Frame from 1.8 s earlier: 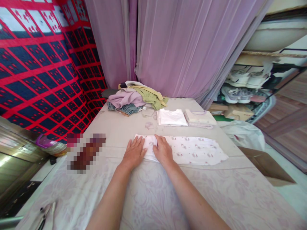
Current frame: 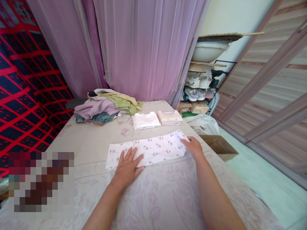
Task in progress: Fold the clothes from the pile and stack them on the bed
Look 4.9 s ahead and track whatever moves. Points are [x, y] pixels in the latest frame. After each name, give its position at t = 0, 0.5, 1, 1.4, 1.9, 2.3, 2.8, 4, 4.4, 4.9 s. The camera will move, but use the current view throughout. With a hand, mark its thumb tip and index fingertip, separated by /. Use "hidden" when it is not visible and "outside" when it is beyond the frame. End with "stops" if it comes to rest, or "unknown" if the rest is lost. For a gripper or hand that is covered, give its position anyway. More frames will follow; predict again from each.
white patterned garment: [149, 151] [140, 152] [139, 151] [140, 151] [139, 152] [139, 151] [139, 151] [144, 151] [153, 148] [155, 148]
left hand: [143, 167]/[143, 156] [155, 179]/[156, 162] [142, 162]/[144, 159] [141, 163]/[144, 161] [139, 160]/[142, 156] [146, 167]/[150, 158] [145, 164]/[149, 158] [133, 140]/[128, 143] [150, 138]/[151, 139] [150, 154]/[147, 144]
right hand: [181, 140]/[183, 140] [158, 143]/[159, 141] [148, 153]/[149, 150] [148, 153]/[148, 152] [146, 153]/[145, 154] [158, 146]/[156, 139] [168, 142]/[167, 140] [145, 137]/[140, 138] [155, 136]/[152, 137] [164, 142]/[159, 139]

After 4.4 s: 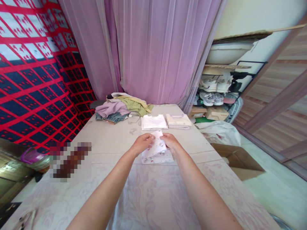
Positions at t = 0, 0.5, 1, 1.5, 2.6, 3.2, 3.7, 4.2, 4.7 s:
white patterned garment: [156, 148] [159, 149] [158, 150] [158, 150] stops
left hand: [154, 138]/[154, 139] [152, 153]/[152, 144] [146, 143]/[144, 143] [150, 143]/[146, 142] [149, 157]/[149, 148] [150, 161]/[147, 151] [156, 172]/[163, 164] [146, 149]/[145, 147] [147, 146]/[145, 140]
right hand: [159, 137]/[156, 138] [168, 144]/[165, 141] [166, 143]/[167, 143] [167, 143]/[168, 145] [169, 151]/[172, 154] [171, 152]/[174, 152] [163, 156]/[161, 147] [171, 149]/[171, 146] [171, 147]/[170, 144]

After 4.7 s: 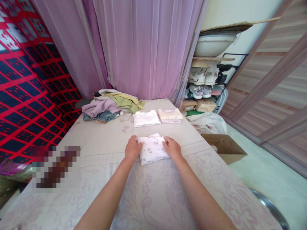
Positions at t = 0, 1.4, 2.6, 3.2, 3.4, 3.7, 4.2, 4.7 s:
white patterned garment: [153, 148] [152, 150] [154, 141] [151, 148] [151, 151] [150, 152] [148, 151] [149, 150]
left hand: [141, 143]/[138, 138] [152, 149]/[151, 141] [146, 145]/[145, 139] [140, 144]/[141, 140] [141, 145]/[141, 142] [142, 146]/[140, 144] [140, 146]/[140, 145] [139, 141]/[139, 141]
right hand: [164, 142]/[163, 140] [155, 145]/[152, 139] [165, 142]/[161, 136] [163, 143]/[159, 138] [160, 144]/[157, 139] [159, 144]/[157, 141] [156, 138]/[154, 137] [155, 139]/[153, 136]

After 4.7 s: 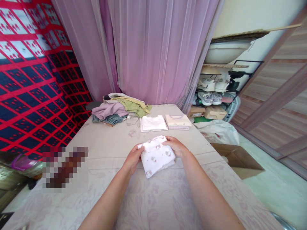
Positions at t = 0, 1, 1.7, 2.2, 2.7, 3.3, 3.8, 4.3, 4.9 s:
white patterned garment: [156, 156] [144, 143] [148, 148] stops
left hand: [147, 146]/[146, 146] [139, 139]/[138, 139] [133, 158]/[129, 154] [137, 154]/[134, 149] [137, 153]/[135, 144] [142, 159]/[144, 156] [141, 155]/[143, 156] [140, 153]/[142, 156] [142, 157]/[146, 154]
right hand: [162, 145]/[161, 142] [157, 146]/[159, 152] [162, 149]/[160, 143] [161, 156]/[157, 152] [161, 154]/[157, 152] [161, 157]/[157, 155] [157, 159]/[152, 158] [153, 158]/[150, 159] [151, 156]/[150, 158]

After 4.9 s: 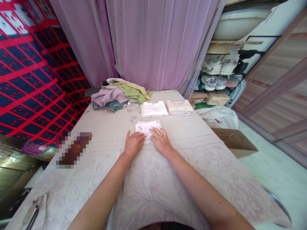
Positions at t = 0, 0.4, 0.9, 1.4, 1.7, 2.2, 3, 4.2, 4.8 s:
left hand: [144, 140]/[147, 138] [144, 142]/[147, 137] [145, 144]/[148, 139] [148, 135]/[146, 126] [150, 140]/[147, 127] [136, 132]/[135, 128] [139, 126]/[140, 127] [147, 133]/[146, 126] [137, 131]/[137, 131]
right hand: [152, 139]/[151, 141] [154, 141]/[152, 142] [160, 142]/[155, 139] [152, 130]/[149, 125] [150, 132]/[148, 126] [160, 129]/[158, 124] [167, 127]/[164, 124] [150, 130]/[148, 125] [147, 123]/[146, 126]

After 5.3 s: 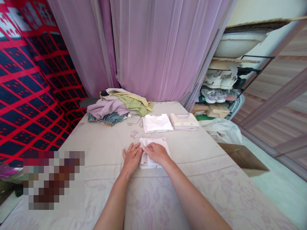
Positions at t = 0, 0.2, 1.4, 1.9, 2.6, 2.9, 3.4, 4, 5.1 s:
white patterned garment: [154, 153] [154, 153] [159, 153] [159, 154] [161, 154] [161, 154] [161, 154] [161, 154] [148, 153]
left hand: [140, 150]/[145, 149] [140, 151]/[146, 150] [141, 151]/[141, 143] unknown
right hand: [144, 147]/[146, 149] [146, 147]/[145, 152] [180, 148]/[178, 147] [177, 145]/[176, 146] [169, 149]/[168, 149] [169, 147]/[167, 148] [169, 148]/[169, 139] [177, 149]/[179, 142] [151, 148]/[148, 147]

